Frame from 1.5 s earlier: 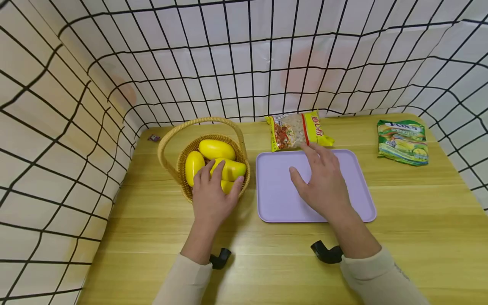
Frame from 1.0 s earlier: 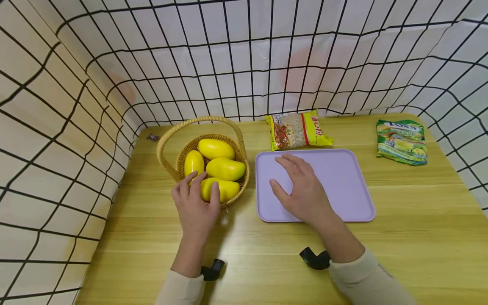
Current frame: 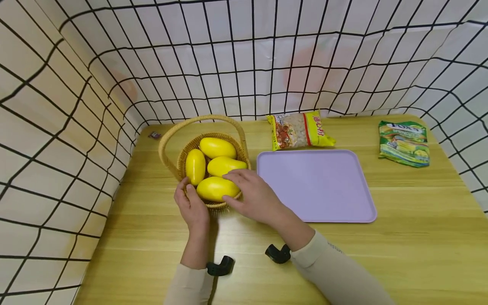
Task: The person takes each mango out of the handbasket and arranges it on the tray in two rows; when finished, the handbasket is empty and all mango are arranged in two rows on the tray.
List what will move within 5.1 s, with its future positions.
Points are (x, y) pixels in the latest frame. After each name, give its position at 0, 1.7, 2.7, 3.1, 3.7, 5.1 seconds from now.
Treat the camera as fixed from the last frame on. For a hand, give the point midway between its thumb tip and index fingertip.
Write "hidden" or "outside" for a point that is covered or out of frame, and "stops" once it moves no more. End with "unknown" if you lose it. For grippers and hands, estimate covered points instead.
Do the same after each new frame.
yellow mango: (217, 189) (214, 188) (214, 189) (214, 189) (213, 174) (272, 148)
right hand: (226, 188) (211, 188) (212, 189) (212, 189) (214, 174) (271, 144)

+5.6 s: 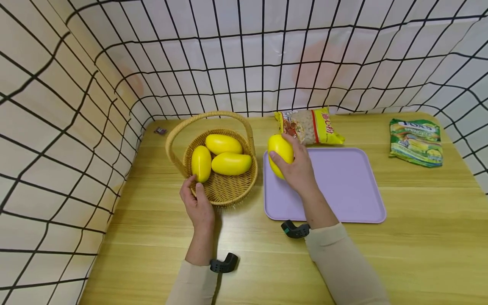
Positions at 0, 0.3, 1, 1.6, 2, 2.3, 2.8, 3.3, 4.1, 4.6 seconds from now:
right hand: (279, 143) (280, 143) (277, 150) (279, 151) stops

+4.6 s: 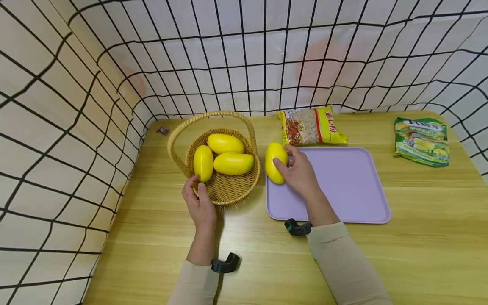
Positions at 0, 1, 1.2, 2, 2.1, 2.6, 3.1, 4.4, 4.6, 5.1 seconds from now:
right hand: (283, 152) (258, 158) (243, 168) (222, 166) (222, 166) (224, 164) stops

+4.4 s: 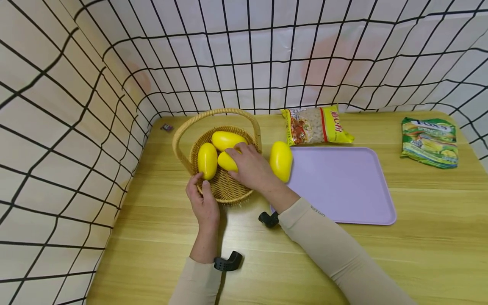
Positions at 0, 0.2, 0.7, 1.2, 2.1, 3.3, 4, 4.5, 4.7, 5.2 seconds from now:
yellow mango with green tip: (233, 162) (233, 162) (233, 162) (232, 161) (236, 166) (291, 155) (319, 149) (324, 155) (323, 158) (323, 160)
right hand: (231, 161) (231, 161) (231, 161) (231, 159) (236, 165) (292, 146) (322, 137) (327, 141) (326, 144) (326, 146)

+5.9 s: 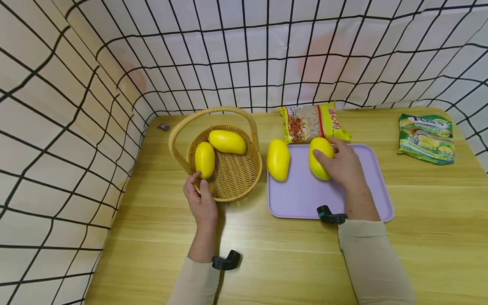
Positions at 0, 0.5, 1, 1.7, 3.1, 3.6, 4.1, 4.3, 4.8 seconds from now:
yellow mango with green tip: (322, 158) (330, 159) stops
right hand: (325, 144) (333, 144) (336, 145) (338, 145) (305, 143) (256, 166) (227, 161) (221, 152) (221, 141)

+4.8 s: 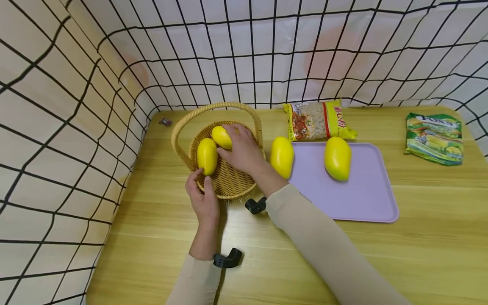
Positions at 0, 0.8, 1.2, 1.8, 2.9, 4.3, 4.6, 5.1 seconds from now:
yellow mango: (226, 138) (226, 142) (226, 142) (226, 142) (226, 142) (221, 139) (221, 147) (235, 159)
right hand: (224, 138) (229, 140) (227, 141) (227, 140) (227, 140) (222, 138) (223, 144) (234, 158)

